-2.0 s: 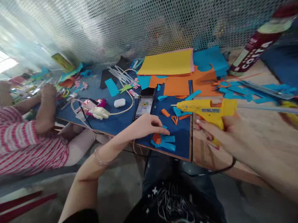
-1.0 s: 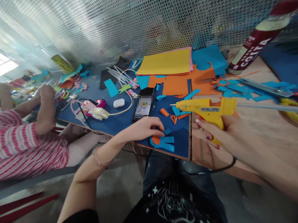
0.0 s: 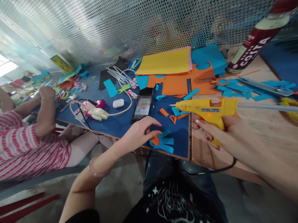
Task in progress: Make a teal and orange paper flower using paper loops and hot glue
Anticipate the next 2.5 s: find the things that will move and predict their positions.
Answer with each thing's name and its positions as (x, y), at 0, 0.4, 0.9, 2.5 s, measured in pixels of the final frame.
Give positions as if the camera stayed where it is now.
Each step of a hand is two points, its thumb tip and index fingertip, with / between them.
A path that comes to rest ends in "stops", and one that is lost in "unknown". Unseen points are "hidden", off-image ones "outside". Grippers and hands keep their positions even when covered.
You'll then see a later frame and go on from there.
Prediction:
yellow hot glue gun: (209, 111) (211, 111) (210, 111) (237, 98)
left hand: (161, 134)/(161, 128) (161, 156)/(158, 138) (160, 151)/(158, 139) (172, 106)/(176, 105)
right hand: (197, 121)/(202, 128) (198, 121)/(200, 123) (197, 121)/(199, 126) (215, 106)/(214, 108)

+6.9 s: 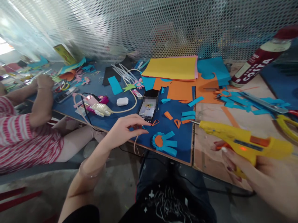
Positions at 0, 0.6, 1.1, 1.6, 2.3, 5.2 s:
yellow hot glue gun: (243, 142) (234, 139) (235, 140) (235, 140) (237, 141) hidden
teal paper loop: (146, 127) (153, 130) stops
teal paper loop: (188, 113) (188, 113) (188, 113) (188, 113) (188, 113) (152, 121)
left hand: (147, 131)/(151, 125) (153, 131)/(154, 125) (153, 131)/(154, 126) (152, 129)/(152, 118) (157, 148)/(156, 138) (154, 123)/(154, 116)
right hand: (220, 150)/(222, 151) (216, 146)/(215, 150) (215, 146)/(213, 147) (215, 146)/(212, 147) (216, 147)/(216, 150) unknown

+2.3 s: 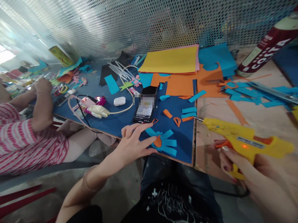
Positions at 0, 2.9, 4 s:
teal paper loop: (189, 110) (148, 122) (152, 125)
left hand: (156, 149)/(154, 139) (150, 124)/(150, 117) (151, 130)/(152, 121)

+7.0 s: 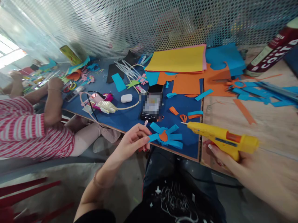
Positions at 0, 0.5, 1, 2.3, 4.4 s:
yellow hot glue gun: (225, 139) (226, 140) (226, 140) (227, 140) (268, 136)
left hand: (150, 138)/(149, 135) (150, 136)/(149, 135) (153, 135)/(151, 134) (153, 138)/(154, 130) (183, 114)/(186, 112)
right hand: (209, 147)/(204, 143) (209, 147)/(205, 145) (210, 148)/(205, 145) (212, 146)/(206, 144) (238, 140)/(234, 143)

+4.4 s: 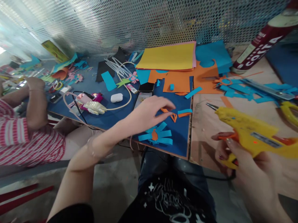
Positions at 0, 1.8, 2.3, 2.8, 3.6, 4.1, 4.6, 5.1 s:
yellow hot glue gun: (249, 133) hidden (215, 140) (213, 139) (212, 141) (123, 75) (105, 87) (105, 87)
teal paper loop: (185, 111) (175, 112) (176, 112) (175, 112) (168, 110) (83, 124) (104, 118) (138, 136)
left hand: (171, 114)/(175, 112) (184, 109)/(177, 110) (183, 109)/(177, 110) (183, 109)/(176, 111) (174, 106)/(169, 107) (69, 122)/(77, 121) (92, 124)/(101, 119) (137, 143)/(139, 145)

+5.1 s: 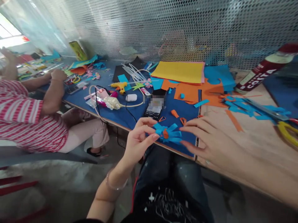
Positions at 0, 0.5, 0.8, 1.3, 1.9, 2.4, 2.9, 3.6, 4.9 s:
teal and orange paper flower: (167, 134) (167, 133) (167, 133) (166, 134) (166, 134) (166, 135) (165, 134) (165, 136) (213, 127)
teal paper loop: (158, 128) (163, 143) (162, 141) (163, 141) (161, 139) (161, 139) (160, 138) (158, 140) hidden
left hand: (158, 134)/(157, 136) (162, 153)/(162, 148) (161, 149)/(159, 146) (157, 146)/(159, 141) (154, 143)/(155, 140) (155, 141)/(154, 140) (154, 140)/(153, 140) (151, 147)/(155, 140) (201, 127)/(186, 113)
right hand: (181, 140)/(179, 131) (179, 139)/(175, 133) (180, 139)/(175, 135) (178, 140)/(174, 136) (176, 143)/(172, 138) (173, 144)/(168, 139) (168, 142)/(163, 137) (168, 142)/(162, 138) (221, 134)/(202, 114)

